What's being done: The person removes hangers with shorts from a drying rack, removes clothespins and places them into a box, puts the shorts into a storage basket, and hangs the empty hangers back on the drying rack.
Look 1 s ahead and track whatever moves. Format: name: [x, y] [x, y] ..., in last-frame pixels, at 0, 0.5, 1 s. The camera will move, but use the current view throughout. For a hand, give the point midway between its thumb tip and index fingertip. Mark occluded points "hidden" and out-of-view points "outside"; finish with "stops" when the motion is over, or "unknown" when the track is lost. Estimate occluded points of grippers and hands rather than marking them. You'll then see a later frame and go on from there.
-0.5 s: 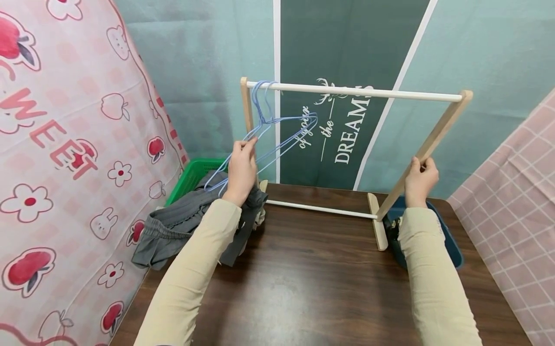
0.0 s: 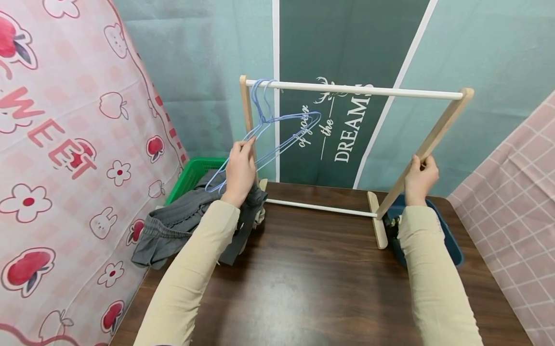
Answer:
left hand: [258, 142] [257, 144] [229, 138]

